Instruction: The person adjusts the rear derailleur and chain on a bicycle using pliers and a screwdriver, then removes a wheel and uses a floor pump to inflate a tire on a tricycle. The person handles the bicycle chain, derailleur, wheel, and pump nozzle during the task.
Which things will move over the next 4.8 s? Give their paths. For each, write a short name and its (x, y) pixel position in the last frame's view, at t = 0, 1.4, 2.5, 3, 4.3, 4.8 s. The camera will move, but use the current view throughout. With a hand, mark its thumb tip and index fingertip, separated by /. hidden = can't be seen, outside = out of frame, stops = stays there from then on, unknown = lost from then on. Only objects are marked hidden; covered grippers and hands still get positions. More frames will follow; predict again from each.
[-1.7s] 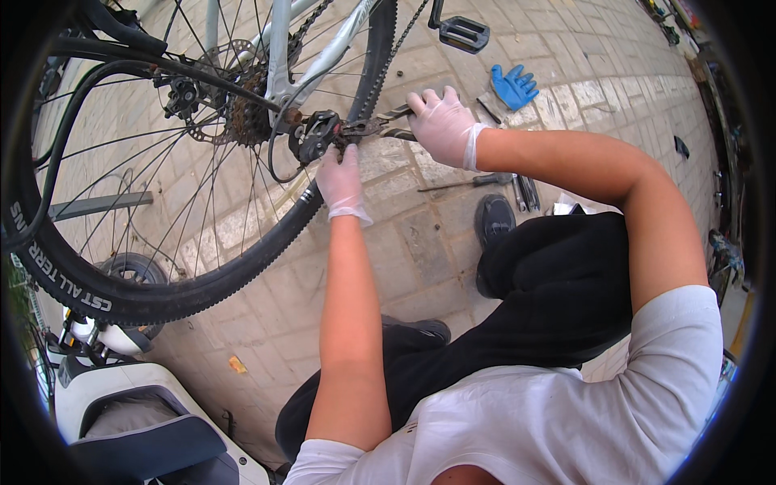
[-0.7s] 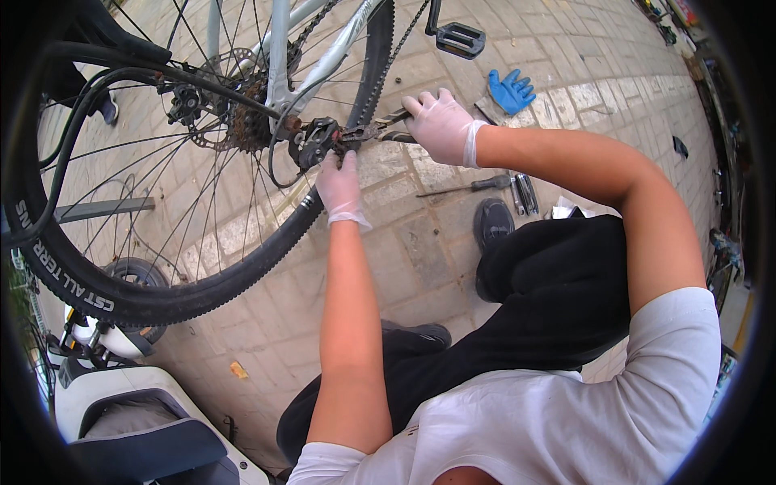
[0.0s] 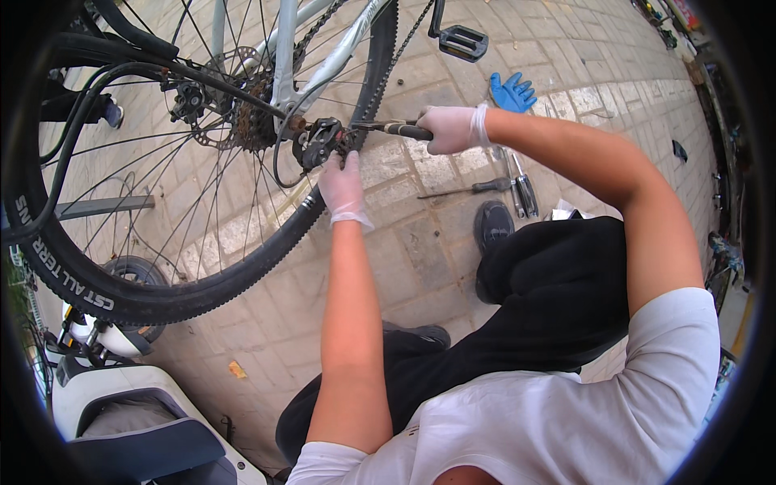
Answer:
left hand: (353, 153)/(345, 157) (352, 153)/(345, 155) (354, 154)/(346, 156) (375, 133)/(390, 131) (369, 109)/(385, 117) (378, 111)/(386, 118)
right hand: (433, 147)/(428, 142) (435, 139)/(424, 129) (434, 146)/(423, 148) (436, 137)/(428, 128) (441, 130)/(440, 126) (447, 136)/(447, 131)

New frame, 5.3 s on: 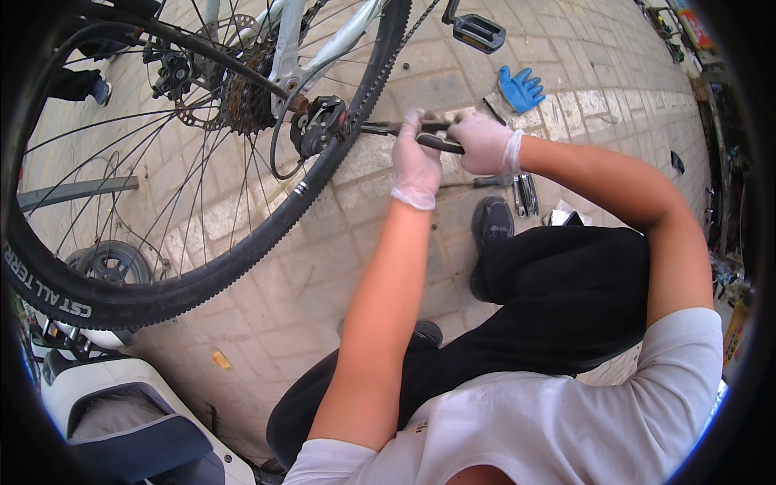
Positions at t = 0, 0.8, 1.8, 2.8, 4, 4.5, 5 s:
pliers with black and beige handles: (398, 130) (336, 177) (331, 176) (311, 175) (303, 176) (372, 208) (403, 101)
left hand: (403, 110)/(418, 114) (329, 190)/(321, 190) (355, 233)/(306, 195) (333, 242)/(274, 201) (322, 243)/(267, 190) (368, 179)/(365, 195) (379, 90)/(406, 86)
right hand: (470, 154)/(457, 144) (351, 237)/(332, 226) (320, 190)/(315, 191) (302, 185)/(300, 189) (298, 178)/(293, 178) (366, 224)/(362, 223) (449, 88)/(447, 82)

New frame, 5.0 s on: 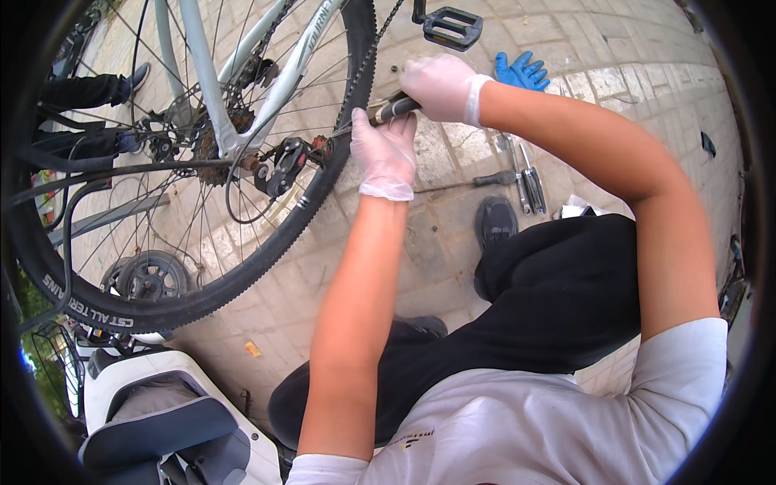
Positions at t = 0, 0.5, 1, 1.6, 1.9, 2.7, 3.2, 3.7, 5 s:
pliers with black and beige handles: (378, 116) (338, 100) (323, 105) (322, 111) (326, 110) (376, 178) (359, 191) (345, 187) (359, 173)
left hand: (353, 109)/(381, 99) (327, 105)/(344, 87) (322, 105)/(335, 87) (325, 109)/(331, 91) (328, 107)/(338, 89) (382, 188)/(379, 184) (327, 197)/(324, 190) (345, 203)/(295, 182) (395, 192)/(351, 170)
right hand: (423, 95)/(422, 88) (375, 77)/(362, 72) (351, 76)/(336, 66) (344, 80)/(327, 67) (362, 80)/(353, 70) (405, 211)/(397, 208) (365, 217)/(357, 221) (335, 202)/(327, 207) (360, 191)/(353, 189)

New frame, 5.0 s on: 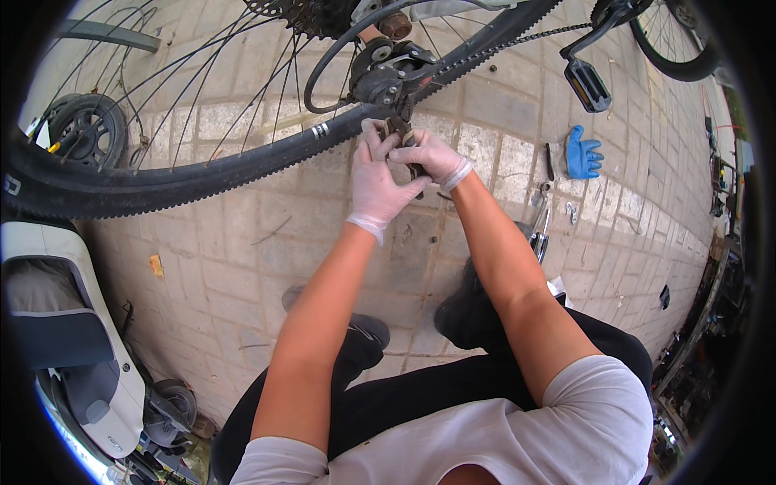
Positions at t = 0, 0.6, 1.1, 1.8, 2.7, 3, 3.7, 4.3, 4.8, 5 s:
pliers with black and beige handles: (404, 139) (395, 131) (390, 124) (396, 128) (393, 123) (396, 125) (391, 126) (387, 130) (382, 132) (379, 133)
black and red rear derailleur: (388, 75) (388, 75) (388, 75) (388, 75) (388, 75) (388, 75) (376, 77) (373, 81) (362, 83) (359, 87)
left hand: (426, 182)/(398, 131) (414, 159)/(374, 133) (415, 153)/(382, 126) (421, 172)/(367, 150) (424, 153)/(386, 125) (424, 159)/(392, 133) (414, 163)/(397, 138) (411, 169)/(395, 139) (401, 175)/(393, 145) (394, 182)/(391, 151)
right hand: (394, 158)/(384, 152) (373, 141)/(368, 136) (373, 141)/(375, 142) (387, 146)/(371, 135) (379, 138)/(379, 137) (381, 141)/(384, 140) (374, 139)/(379, 140) (374, 139)/(376, 136) stops

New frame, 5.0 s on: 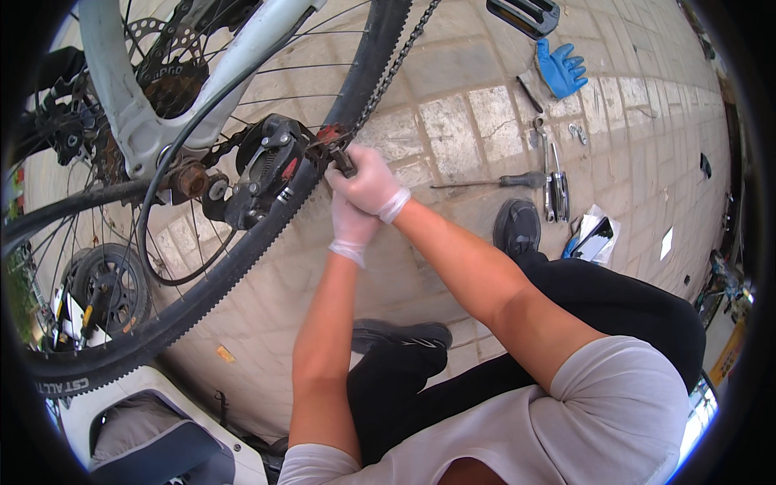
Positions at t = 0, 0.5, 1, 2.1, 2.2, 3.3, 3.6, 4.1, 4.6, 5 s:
pliers with black and beige handles: (343, 161) (342, 173) (334, 172) (315, 178) (314, 176) (314, 182) (320, 185) (334, 187) (345, 164) (352, 163)
black and red rear derailleur: (267, 170) (259, 188) (240, 202) (240, 206) (240, 205) (245, 206) (254, 204) (265, 189) (273, 149) (279, 142)
left hand: (384, 195)/(367, 167) (378, 198)/(367, 172) (376, 194)/(364, 171) (373, 194)/(354, 181) (374, 195)/(355, 181) (361, 202)/(321, 186) (364, 197)/(327, 180) (358, 208)/(325, 196) (371, 195)/(327, 180) (378, 191)/(333, 180)
right hand: (331, 173)/(336, 165) (325, 177)/(339, 175) (321, 178)/(327, 169) (313, 205)/(309, 188) (313, 204)/(310, 187) (301, 204)/(301, 191) (309, 211)/(310, 197) (314, 201)/(311, 193) (320, 180)/(323, 171) (325, 174)/(331, 168)

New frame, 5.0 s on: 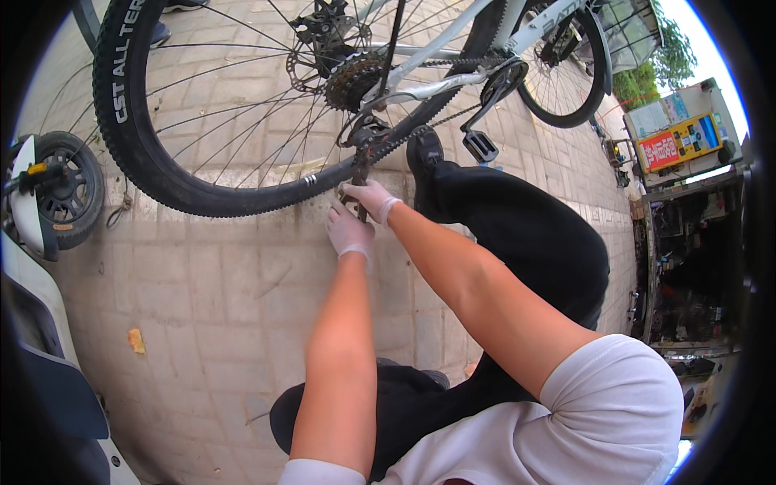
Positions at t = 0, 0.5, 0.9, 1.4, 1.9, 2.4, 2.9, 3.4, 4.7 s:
black and red rear derailleur: (367, 131) (379, 143) (378, 145) (383, 145) (381, 150) (386, 150) (384, 150) (395, 152) (400, 150)
left hand: (362, 222)/(333, 202) (363, 223)/(332, 200) (368, 222)/(331, 203) (365, 216)/(326, 191) (365, 218)/(327, 194) (361, 218)/(337, 195) (358, 216)/(341, 187) (359, 220)/(349, 191) (358, 218)/(347, 191)

